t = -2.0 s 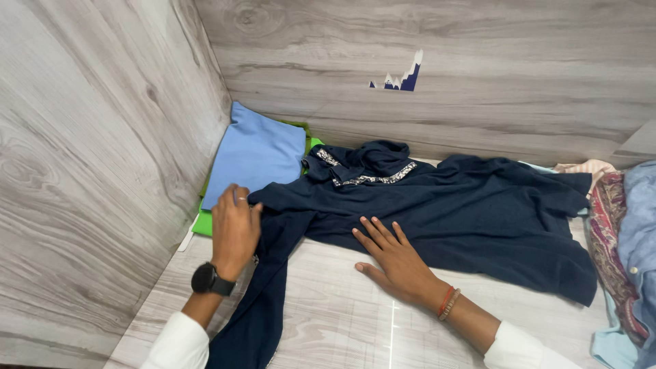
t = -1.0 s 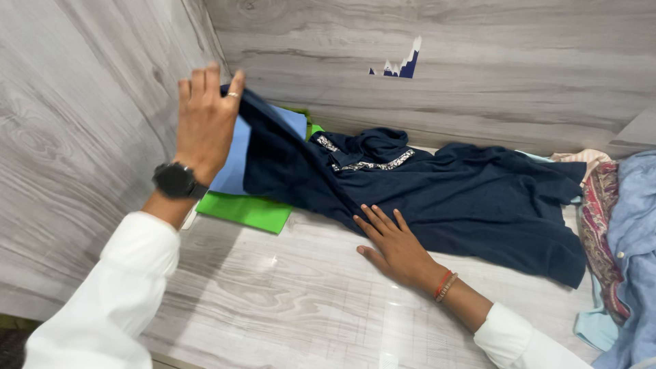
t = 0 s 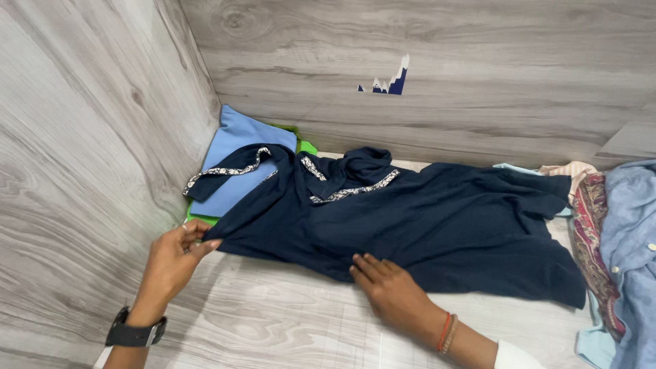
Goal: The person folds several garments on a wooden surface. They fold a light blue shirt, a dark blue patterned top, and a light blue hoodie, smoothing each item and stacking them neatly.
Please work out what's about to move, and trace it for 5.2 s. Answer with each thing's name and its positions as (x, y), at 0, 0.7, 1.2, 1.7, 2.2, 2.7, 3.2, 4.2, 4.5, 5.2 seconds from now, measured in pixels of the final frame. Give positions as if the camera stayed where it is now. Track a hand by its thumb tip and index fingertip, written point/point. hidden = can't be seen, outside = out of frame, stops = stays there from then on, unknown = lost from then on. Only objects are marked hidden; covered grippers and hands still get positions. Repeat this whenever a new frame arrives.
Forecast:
dark navy top with patterned trim: (405, 228) (383, 244) (385, 243) (387, 243) (384, 237) (390, 230) stops
left hand: (218, 243)/(213, 234) (345, 263)/(335, 223) (340, 258)/(330, 220) (385, 233)/(377, 199) (380, 226)/(371, 195) (420, 293)/(413, 262) (412, 277)/(405, 271) (378, 235)/(370, 237) (381, 233)/(373, 235) (421, 273)/(415, 229)
right hand: (368, 288)/(355, 266) (496, 291)/(485, 255) (547, 306)/(546, 295) (495, 227)/(508, 200) (509, 229)/(524, 203) (451, 311)/(434, 265) (453, 292)/(441, 262) (579, 261)/(578, 235) (577, 254)/(592, 251) (453, 241)/(466, 207)

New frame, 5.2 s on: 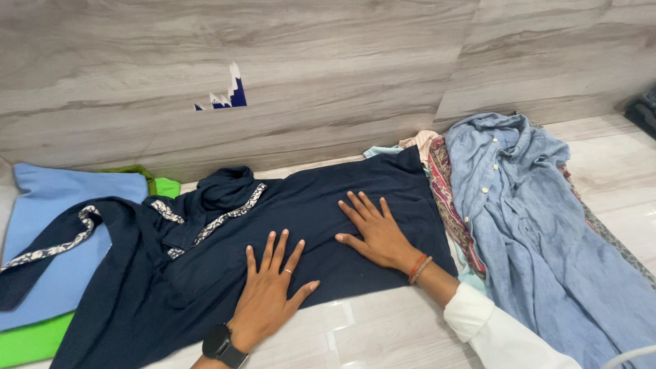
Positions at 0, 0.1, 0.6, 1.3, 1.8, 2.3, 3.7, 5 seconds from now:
dark navy top with patterned trim: (275, 246) (279, 248) (278, 243) (263, 252) (256, 260) (249, 263) (245, 268) (279, 256)
left hand: (315, 285)/(300, 242) (315, 285)/(298, 240) (251, 292)/(236, 253) (97, 283)/(73, 297) (76, 267)/(80, 278) (97, 330)/(96, 298) (150, 286)/(170, 282) (125, 275)/(149, 282)
right hand: (340, 240)/(343, 202) (344, 233)/(351, 196) (308, 300)/(296, 258) (303, 306)/(292, 264) (128, 275)/(75, 265) (102, 224)/(94, 220) (68, 94)/(64, 84) (305, 265)/(312, 252)

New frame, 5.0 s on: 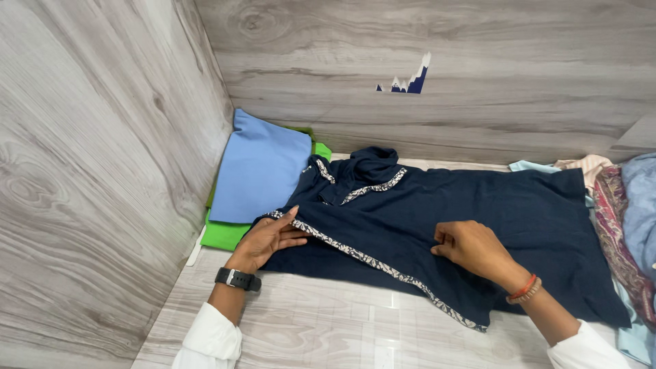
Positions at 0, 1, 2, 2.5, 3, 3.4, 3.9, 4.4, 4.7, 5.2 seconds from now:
dark navy top with patterned trim: (415, 234) (425, 235) (399, 230) (409, 227) (404, 238) (419, 239) (413, 257) (421, 256) stops
left hand: (295, 210)/(305, 222) (256, 237)/(254, 236) (279, 198)/(277, 189) (278, 192)/(306, 186) (239, 149)/(284, 151) (206, 157)/(248, 150) (206, 237)/(205, 227) (321, 167)/(315, 172) (320, 185)/(303, 189) (311, 175)/(296, 179)
right hand: (434, 250)/(442, 241) (469, 248)/(463, 221) (361, 112)/(348, 98) (363, 195)/(343, 164) (491, 199)/(493, 177) (583, 202)/(576, 196) (546, 260)/(533, 233) (437, 259)/(436, 226) (443, 254)/(441, 235) (448, 250)/(448, 242)

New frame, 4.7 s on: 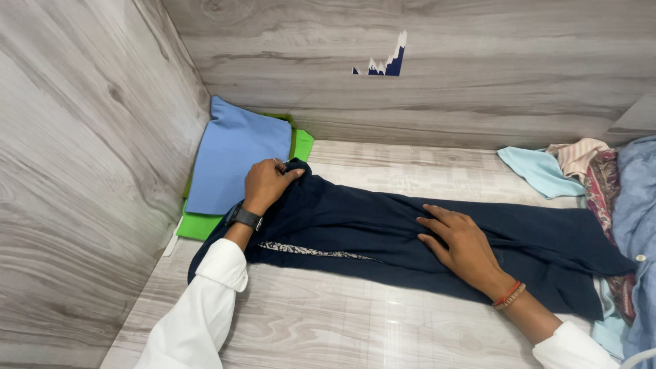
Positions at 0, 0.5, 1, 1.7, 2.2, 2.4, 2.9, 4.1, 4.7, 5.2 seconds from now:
dark navy top with patterned trim: (405, 244) (401, 242) (402, 242) (401, 239) (391, 236) (394, 238) (394, 236) (395, 238) (398, 238) (398, 232)
left hand: (298, 172)/(281, 176) (286, 162)/(272, 167) (275, 160)/(270, 163) (347, 191)/(345, 173) (370, 218)/(346, 185) (368, 219)/(340, 184) (364, 213)/(339, 178) (292, 183)/(266, 195) (269, 176)/(261, 171) (333, 208)/(317, 179)
right hand: (420, 240)/(420, 219) (425, 235)/(425, 226) (426, 237)/(425, 227) (474, 205)/(478, 197) (485, 194)/(489, 183) (441, 218)/(444, 190) (485, 205)/(510, 179) (337, 222)/(338, 196) (339, 222)/(336, 199) (339, 221)/(336, 194)

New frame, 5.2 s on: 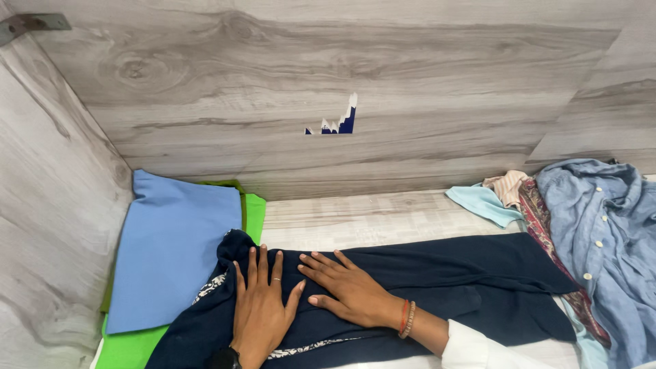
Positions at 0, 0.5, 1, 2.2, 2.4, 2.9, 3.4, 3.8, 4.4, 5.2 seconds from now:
dark navy top with patterned trim: (377, 302) (381, 306) (372, 312) (408, 338) (409, 342) (391, 310) (384, 309) (384, 310) (381, 310) (384, 322)
left hand: (300, 284)/(276, 252) (301, 287)/(275, 257) (242, 322)/(216, 282) (165, 355)/(163, 288) outside/(185, 284) (189, 302)/(197, 294) (182, 296)/(200, 285) (188, 293)/(197, 287) (174, 286)/(180, 275) (252, 304)/(246, 232)
right hand: (311, 303)/(301, 268) (313, 293)/(318, 251) outside/(281, 316) outside outside (263, 329)/(280, 289) (219, 331)/(214, 291) (224, 302)/(226, 299) (306, 239)/(304, 241) (300, 235)/(314, 248)

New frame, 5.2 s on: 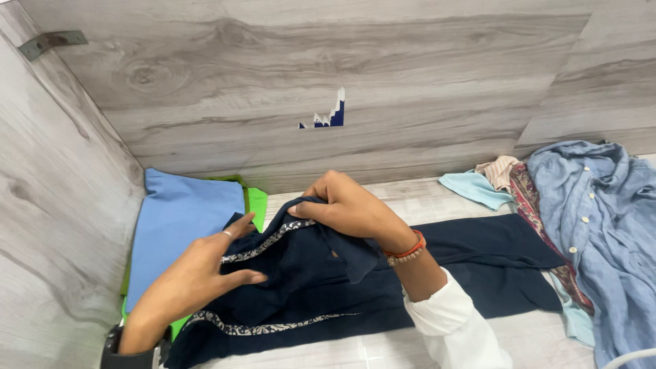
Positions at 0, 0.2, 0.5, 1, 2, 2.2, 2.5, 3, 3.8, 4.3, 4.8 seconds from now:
left hand: (257, 275)/(249, 215) (266, 243)/(262, 222) (270, 229)/(272, 221) (267, 223)/(267, 220) (260, 246)/(254, 224) (247, 255)/(244, 235) (243, 250)/(238, 247) (230, 296)/(230, 284) (253, 257)/(248, 243) (238, 245)/(234, 239) (261, 255)/(254, 245)
right hand: (294, 211)/(308, 223) (296, 205)/(303, 208) (273, 240)/(262, 197) (274, 228)/(279, 223) (342, 193)/(338, 182) (361, 200)/(362, 190) (387, 168)/(385, 164) (420, 201)/(416, 211) (412, 248)/(423, 234) (449, 237)/(454, 229) (441, 230)/(437, 212)

